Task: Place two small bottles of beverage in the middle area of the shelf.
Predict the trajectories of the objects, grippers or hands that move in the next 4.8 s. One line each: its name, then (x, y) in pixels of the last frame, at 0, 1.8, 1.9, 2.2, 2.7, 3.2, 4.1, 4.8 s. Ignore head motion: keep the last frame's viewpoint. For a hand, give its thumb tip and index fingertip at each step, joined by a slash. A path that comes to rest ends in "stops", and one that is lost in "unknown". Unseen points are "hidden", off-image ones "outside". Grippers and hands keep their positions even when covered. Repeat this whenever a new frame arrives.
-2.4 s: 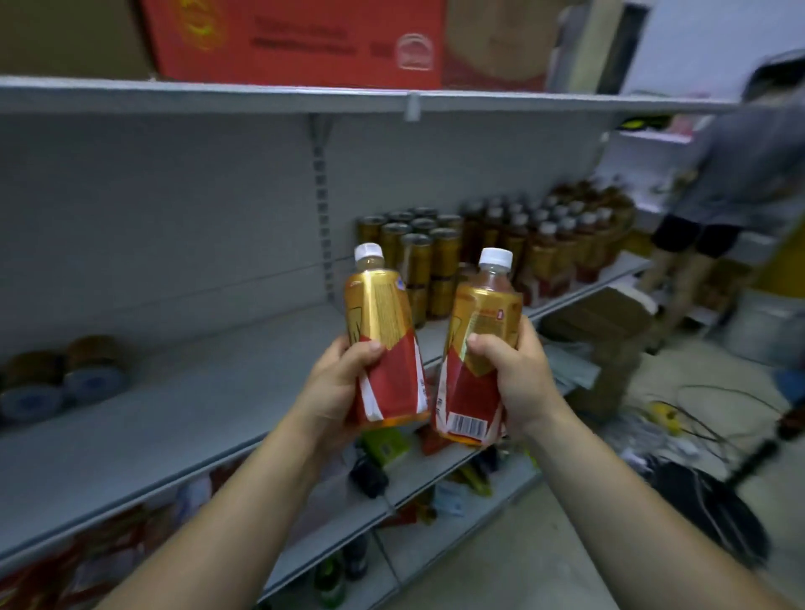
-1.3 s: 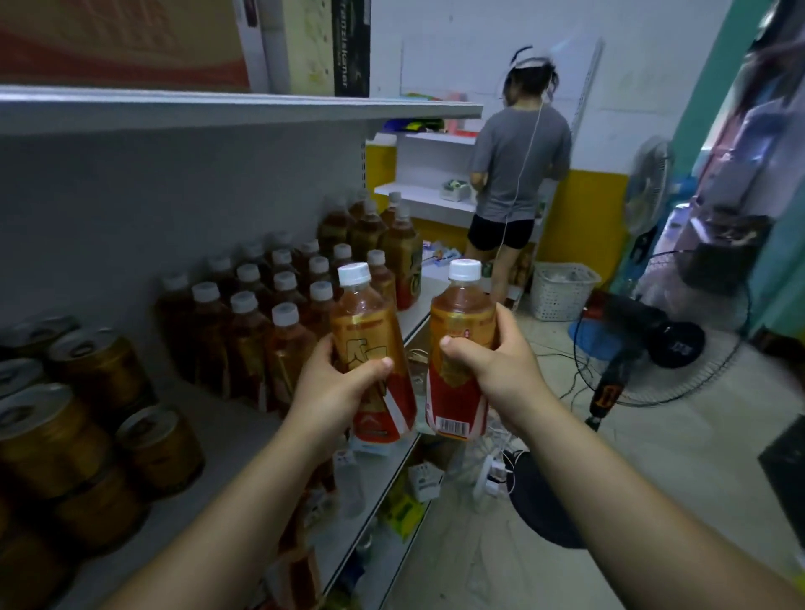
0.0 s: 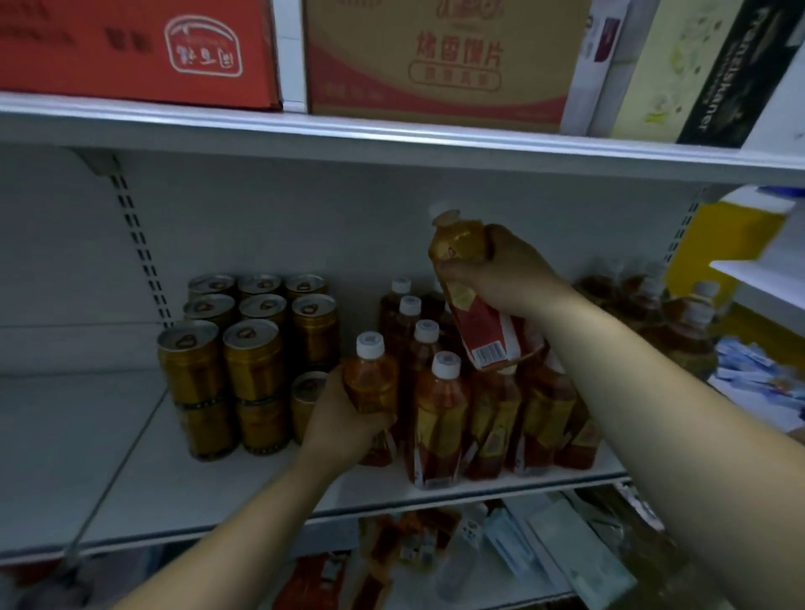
small bottle with gold and red label: (371, 395) (363, 377) (360, 368) (357, 335) (361, 334) (366, 325) (379, 304) (379, 304)
small bottle with gold and red label: (475, 294) (468, 308) (468, 306) (465, 301) (461, 303) (361, 286) (372, 386) (371, 370)
left hand: (397, 416)/(378, 368) (371, 341)/(363, 294) (362, 336)/(363, 306) (367, 295)/(366, 280) (381, 289)/(366, 244) (367, 259)/(336, 227) (384, 413)/(352, 340) (363, 398)/(335, 337)
right hand: (436, 260)/(460, 236) (454, 310)/(436, 261) (455, 310)/(437, 261) (453, 309)/(438, 259) (457, 322)/(447, 255) (408, 311)/(397, 248) (422, 362)/(421, 313) (423, 362)/(418, 314)

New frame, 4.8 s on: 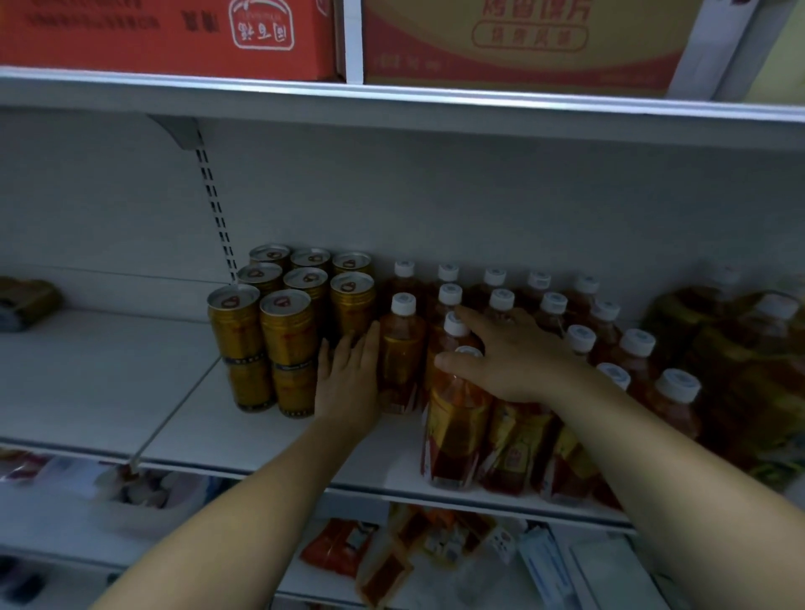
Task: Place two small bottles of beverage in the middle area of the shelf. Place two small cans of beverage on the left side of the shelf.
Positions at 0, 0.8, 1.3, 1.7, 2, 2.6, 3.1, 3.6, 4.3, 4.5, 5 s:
small bottle with gold and red label: (401, 356) (403, 331) stops
small gold can: hidden outside outside outside outside outside outside outside (198, 393) (192, 394) (204, 418)
small gold can: (25, 304) (25, 304) (25, 304) (25, 304) (21, 309) (45, 320) (1, 327) (18, 427) (319, 386) (333, 355) (333, 340)
left hand: (390, 382)/(368, 317) (183, 397)/(173, 322) outside outside outside outside outside outside/(1, 315) (203, 432)/(211, 356) (202, 433)/(197, 356) (222, 450)/(205, 388)
right hand: (438, 355)/(452, 304) (198, 308)/(248, 264) outside outside outside/(25, 282) outside/(62, 301) outside outside/(70, 375) (285, 371)/(343, 348) (305, 352)/(350, 319) (307, 349)/(344, 305)

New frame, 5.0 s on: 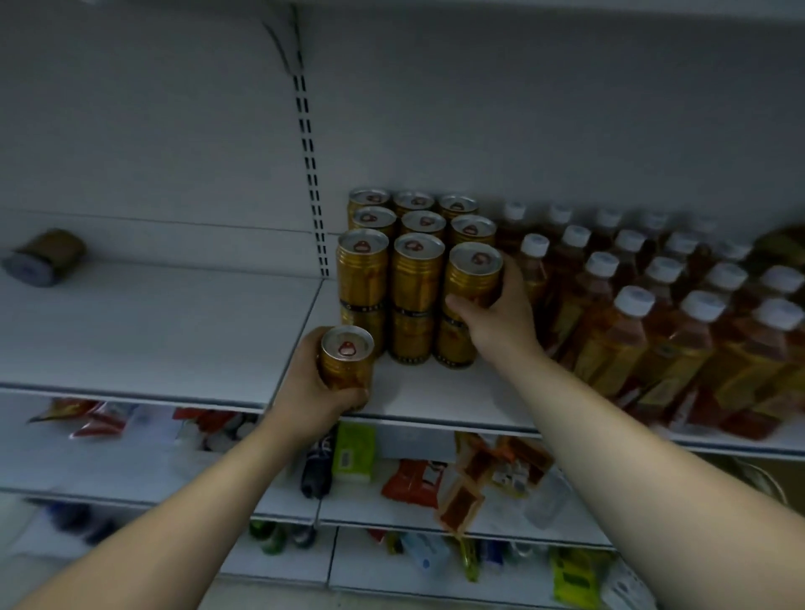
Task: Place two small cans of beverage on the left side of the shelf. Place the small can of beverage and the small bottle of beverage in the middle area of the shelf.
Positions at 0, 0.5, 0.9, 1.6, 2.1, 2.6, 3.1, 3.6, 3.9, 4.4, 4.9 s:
small gold can: (45, 258) (45, 258) (45, 258) (45, 258) (37, 256) (119, 271) (79, 306) outside outside (301, 512) (410, 375)
small bottle with gold and red label: outside outside outside outside outside outside outside outside (33, 395) (226, 367) (294, 318)
left hand: (365, 396)/(348, 337) (373, 386)/(338, 314) (362, 347)/(322, 285) outside outside outside outside outside outside/(36, 372) (204, 421)/(215, 340) (289, 352)/(297, 304)
right hand: (445, 295)/(480, 248) (442, 292)/(489, 248) (438, 261)/(464, 221) outside/(45, 179) outside (4, 251)/(68, 241) outside/(46, 267) outside outside (218, 486)/(313, 464) (382, 377)/(407, 347)

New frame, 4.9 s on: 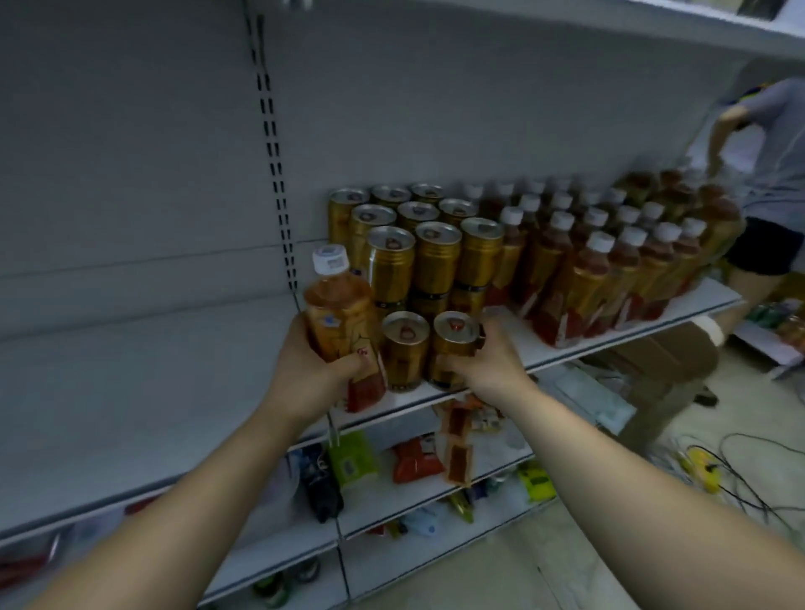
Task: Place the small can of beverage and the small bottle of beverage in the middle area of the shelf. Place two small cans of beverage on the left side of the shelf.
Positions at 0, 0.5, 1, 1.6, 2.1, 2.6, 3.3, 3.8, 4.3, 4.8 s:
small bottle with gold and red label: (343, 330) (449, 342) (551, 316) (528, 284) (523, 266) stops
left hand: (370, 360)/(343, 315) (476, 369)/(434, 325) (568, 334)/(540, 295) (530, 313)/(501, 286) (537, 304)/(490, 280) (426, 359)/(363, 305) outside outside outside outside
right hand: (436, 358)/(453, 324) (486, 327)/(487, 279) (579, 263)/(582, 218) (584, 265)/(574, 218) (586, 265)/(568, 223) (434, 269)/(416, 230) outside outside outside outside

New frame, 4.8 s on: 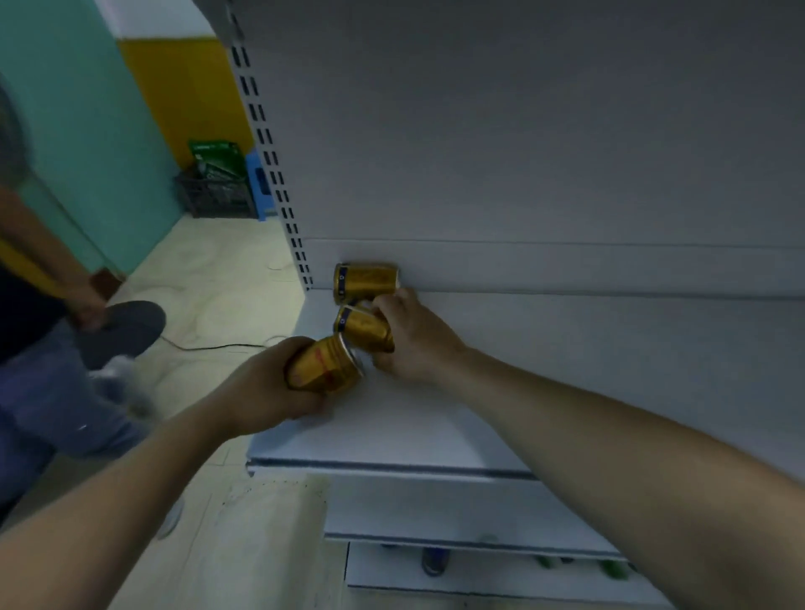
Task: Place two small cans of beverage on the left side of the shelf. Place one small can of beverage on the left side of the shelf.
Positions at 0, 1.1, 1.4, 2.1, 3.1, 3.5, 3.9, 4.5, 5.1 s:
small gold can: (324, 366) outside outside outside outside stops
small gold can: (366, 328) outside outside outside outside outside stops
left hand: (327, 408)/(325, 353) outside outside outside outside outside outside (487, 398)/(438, 353) (377, 313)/(381, 255)
right hand: (370, 359)/(371, 307) outside unknown

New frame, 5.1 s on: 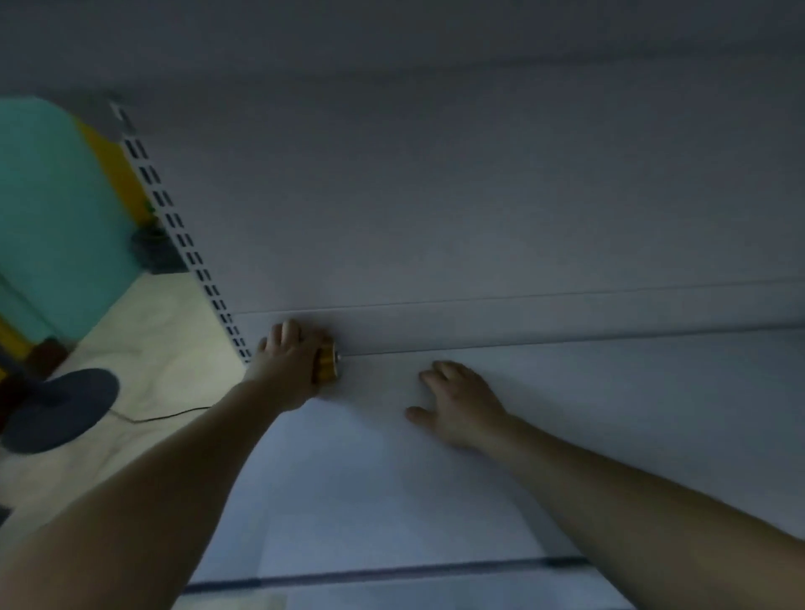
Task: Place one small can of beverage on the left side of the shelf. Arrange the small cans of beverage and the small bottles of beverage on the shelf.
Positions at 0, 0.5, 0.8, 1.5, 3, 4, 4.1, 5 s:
small gold can: (316, 362) (581, 405) outside outside outside stops
left hand: (317, 383)/(319, 321) (604, 437)/(579, 381) outside outside outside outside outside outside
right hand: (405, 405)/(422, 368) (573, 460)/(595, 407) outside outside outside outside outside outside

